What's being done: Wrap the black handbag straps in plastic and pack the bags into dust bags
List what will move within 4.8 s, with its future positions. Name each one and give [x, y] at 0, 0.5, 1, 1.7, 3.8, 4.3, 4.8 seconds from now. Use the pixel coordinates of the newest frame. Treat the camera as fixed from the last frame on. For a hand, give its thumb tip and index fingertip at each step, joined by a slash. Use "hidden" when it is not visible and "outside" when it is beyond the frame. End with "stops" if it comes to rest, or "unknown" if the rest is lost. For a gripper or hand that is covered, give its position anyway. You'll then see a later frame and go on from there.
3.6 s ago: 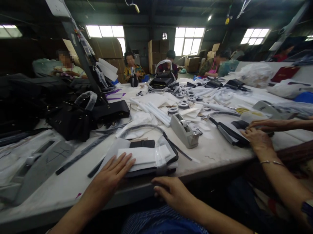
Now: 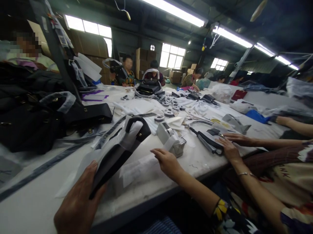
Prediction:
black handbag with white protective wrapping: [117, 155] [116, 153] [114, 150] [97, 144] [109, 147] [105, 140] [129, 162]
translucent plastic strip: [137, 170] [146, 146] [142, 114] [117, 165] hidden [111, 182] [135, 218]
right hand: [155, 157]/[148, 152] [148, 136]/[150, 133] [146, 111]/[147, 113] [128, 167]/[129, 165] [133, 134]/[130, 132] [138, 182]/[131, 180] outside/[135, 220]

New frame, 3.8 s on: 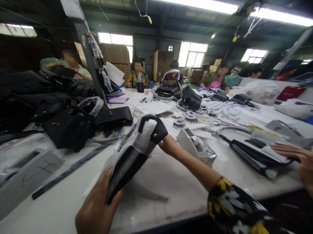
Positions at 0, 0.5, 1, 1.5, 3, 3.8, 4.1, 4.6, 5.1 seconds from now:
black handbag with white protective wrapping: [132, 155] [128, 146] [152, 175] [155, 190] [161, 190] [161, 186] [160, 190] [155, 188] [156, 190]
translucent plastic strip: hidden [132, 191] outside hidden outside [153, 232] [152, 232] [151, 223] [153, 230]
left hand: [117, 185]/[109, 169] [115, 175]/[104, 158] [133, 204]/[145, 191] [145, 230]/[159, 213] [143, 224]/[149, 211] [149, 233]/[150, 206] [142, 225]/[154, 211] [140, 227]/[152, 211] [141, 225]/[153, 209]
right hand: [154, 140]/[151, 137] [159, 197]/[152, 192] outside [148, 153]/[145, 141] outside [156, 213]/[151, 206] [153, 180]/[148, 172] [140, 170]/[145, 175] [139, 167]/[131, 158]

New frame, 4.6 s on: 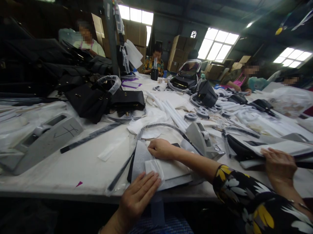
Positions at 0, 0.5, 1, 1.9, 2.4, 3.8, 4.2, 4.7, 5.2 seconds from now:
black handbag with white protective wrapping: [164, 166] [164, 167] [169, 166] [165, 166] [164, 169] [169, 166] [170, 165] [167, 164] [165, 167]
translucent plastic strip: [156, 192] [158, 196] [156, 200] [157, 203] [155, 202] [157, 218] [159, 212] [155, 178] [157, 175]
left hand: [149, 192]/[159, 182] [150, 191]/[160, 181] [150, 187]/[161, 180] [150, 188]/[160, 180] [150, 190]/[160, 181] [150, 185]/[161, 179] [152, 187]/[160, 179] [147, 189]/[154, 183] [152, 191]/[160, 177]
right hand: [149, 150]/[153, 155] [149, 147]/[142, 138] [173, 219]/[160, 217] [158, 152]/[157, 148] [148, 150]/[151, 154] outside [166, 210]/[153, 209] [154, 169]/[153, 169] [152, 165]/[151, 155]

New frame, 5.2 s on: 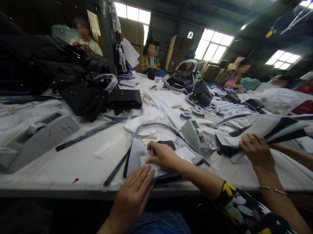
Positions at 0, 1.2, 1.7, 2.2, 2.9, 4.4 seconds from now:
piece of clear tape: hidden [221, 158] [214, 165] [200, 163] [147, 164] hidden
right hand: [148, 161]/[148, 151] [224, 135]/[220, 140] [218, 156]/[216, 157] [207, 168]/[201, 167] [151, 160]/[150, 160] [143, 152]/[145, 147]

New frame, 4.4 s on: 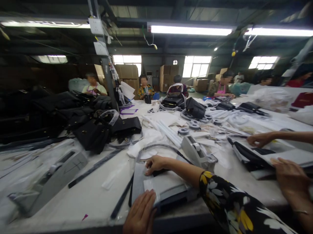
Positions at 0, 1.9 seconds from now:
black handbag with white protective wrapping: [164, 185] [155, 165]
left hand: [149, 208]/[154, 197] [157, 150]/[159, 150]
right hand: [145, 177]/[146, 172] [201, 134]/[195, 131]

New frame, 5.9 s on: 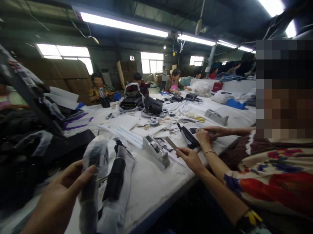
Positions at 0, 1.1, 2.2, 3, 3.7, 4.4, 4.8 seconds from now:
black handbag with white protective wrapping: [113, 185] [108, 191] [105, 201] [110, 189] [110, 189] [110, 188] [106, 193]
coiled black strap in plastic: [94, 175] [93, 177] [101, 175] [102, 172] [92, 178] [93, 179] [97, 176]
piece of clear tape: [171, 143] [97, 161] [93, 168] [97, 168] hidden hidden hidden
piece of clear tape: hidden hidden hidden hidden hidden [169, 158] [127, 170]
left hand: [97, 166]/[93, 162] [97, 169]/[99, 157] [92, 174]/[94, 162] [107, 179]/[96, 160] [89, 171]/[87, 164] [88, 171]/[85, 166] [95, 171]/[94, 165]
right hand: [176, 150]/[174, 151] [99, 164]/[102, 173] [100, 169]/[104, 169] [101, 167]/[105, 175] [157, 145]/[160, 149] [169, 160]/[170, 163] [127, 170]/[129, 175]

